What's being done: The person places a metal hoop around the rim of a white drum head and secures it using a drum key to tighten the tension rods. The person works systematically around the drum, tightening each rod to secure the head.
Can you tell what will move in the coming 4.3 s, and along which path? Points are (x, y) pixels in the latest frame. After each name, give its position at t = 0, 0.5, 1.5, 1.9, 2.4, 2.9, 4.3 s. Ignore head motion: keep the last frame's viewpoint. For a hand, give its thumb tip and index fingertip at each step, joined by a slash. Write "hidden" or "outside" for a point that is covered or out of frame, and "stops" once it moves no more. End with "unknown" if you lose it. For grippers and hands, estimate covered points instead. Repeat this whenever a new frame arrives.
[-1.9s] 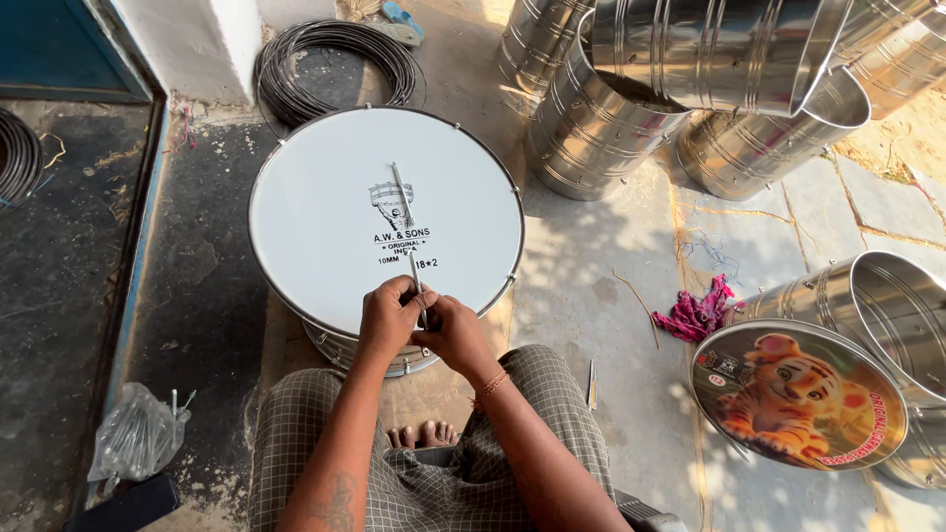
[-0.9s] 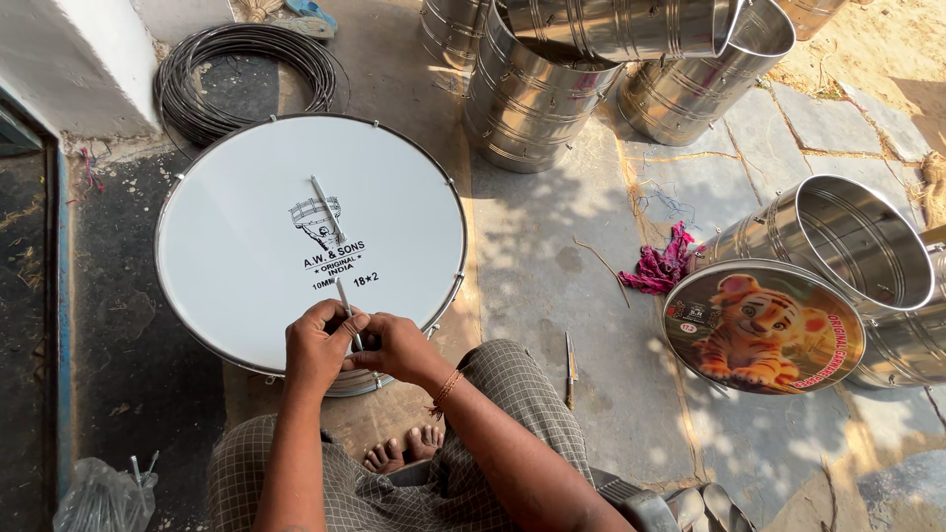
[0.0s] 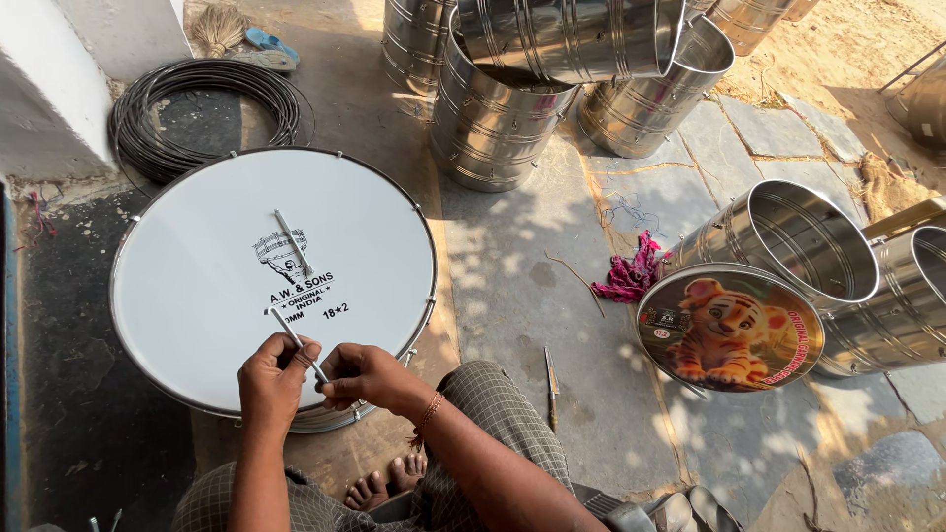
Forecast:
drum with white head: (273, 284) (273, 284) (273, 284) (273, 284) (281, 280) (252, 263) (260, 251)
hooked metal tension rod: (299, 346) (307, 350) (285, 339) (376, 341) (437, 332) (422, 259) (412, 293)
left hand: (320, 344)/(311, 350) (325, 345)/(317, 351) (311, 336)/(305, 342) (351, 353)/(325, 360) (146, 323)/(131, 334) (163, 360)/(155, 373) (401, 313)/(393, 310)
right hand: (316, 392)/(329, 383) (315, 406)/(336, 385) (325, 388)/(336, 375) (376, 320)/(371, 333) (427, 314)/(437, 328) (412, 244)/(424, 253) (409, 299)/(419, 293)

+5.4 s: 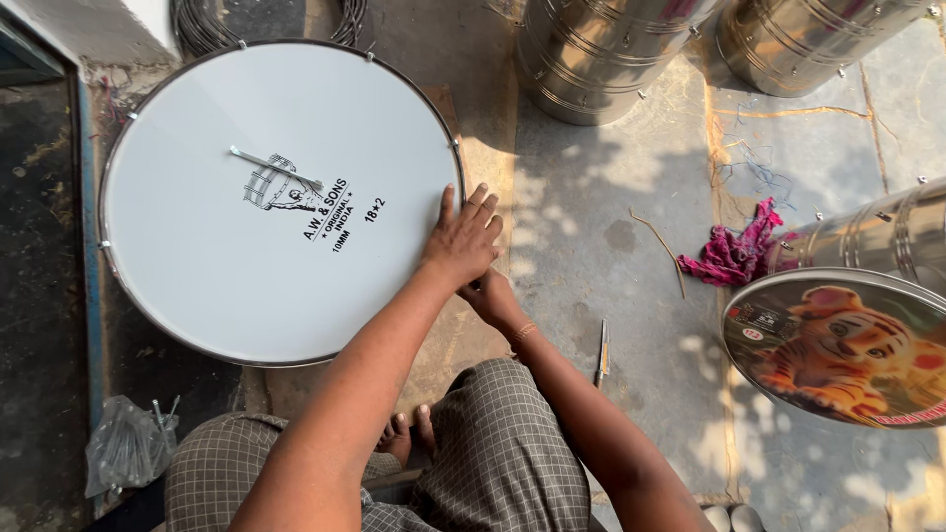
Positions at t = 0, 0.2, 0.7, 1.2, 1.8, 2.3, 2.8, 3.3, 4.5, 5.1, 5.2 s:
left hand: (500, 244)/(494, 214) (489, 255)/(478, 247) (478, 276)/(462, 271) (484, 276)/(467, 273) (484, 274)/(468, 273) (484, 277)/(467, 275) (494, 274)/(469, 273) (490, 275)/(468, 275) (500, 289)/(469, 273) (501, 290)/(482, 262) (501, 289)/(482, 262)
right hand: (462, 285)/(464, 270) (479, 289)/(475, 281) (461, 295)/(462, 285) (455, 291)/(463, 283) (458, 288)/(463, 284) (461, 293)/(464, 288) (468, 278)/(483, 252) (490, 267)/(500, 243) (460, 285)/(461, 287) stops

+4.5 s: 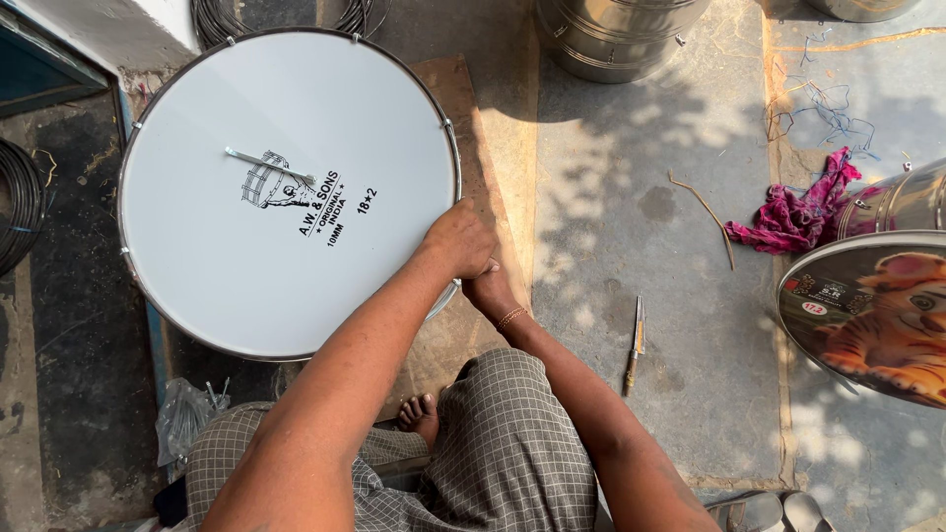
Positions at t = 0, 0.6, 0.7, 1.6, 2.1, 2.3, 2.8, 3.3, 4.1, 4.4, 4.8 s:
hooked metal tension rod: (269, 166) (269, 166) (269, 166) (244, 180) (243, 305) (286, 328) (273, 364) (287, 353) (275, 359) stops
left hand: (493, 274)/(461, 258) (494, 274)/(476, 246) (494, 273)/(476, 246) (201, 303)/(209, 299) (290, 297)/(296, 306) (320, 327)/(318, 332) (301, 348)/(304, 355) (314, 344)/(313, 350) (307, 347)/(307, 353) stops
right hand: (465, 269)/(466, 271) (460, 273)/(466, 270) (462, 271)/(466, 271) (305, 186)/(304, 179) (298, 335)/(309, 331) (316, 373)/(343, 357) (317, 398)/(324, 379) (314, 395)/(331, 365) (304, 395)/(321, 375) (306, 398)/(325, 378) (308, 396)/(324, 383)

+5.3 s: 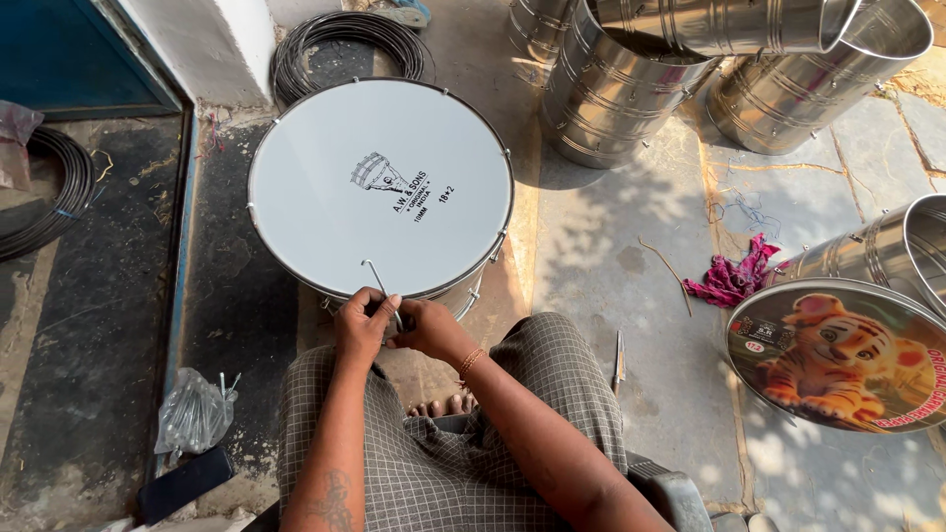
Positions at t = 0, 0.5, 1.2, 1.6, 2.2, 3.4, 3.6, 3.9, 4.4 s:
drum with white head: (381, 195) (381, 195) (374, 189) (382, 202) (361, 185) stops
hooked metal tension rod: (384, 293) (368, 291) (492, 262) (525, 202) (495, 256) hidden hidden hidden hidden
left hand: (396, 295)/(388, 305) (384, 293)/(376, 304) (268, 245)/(260, 257) (351, 295)/(342, 305) (437, 292)/(407, 243) (525, 228)/(517, 193) (529, 246)/(530, 213) (527, 252)/(526, 224) (529, 254)/(524, 228)
right hand: (389, 345)/(404, 328) (397, 316)/(406, 312) (501, 248)/(494, 258) (530, 188)/(529, 198) (493, 251)/(509, 253) (501, 291)/(501, 286) (497, 291)/(497, 294) (483, 292)/(481, 290) (475, 293)/(480, 285)

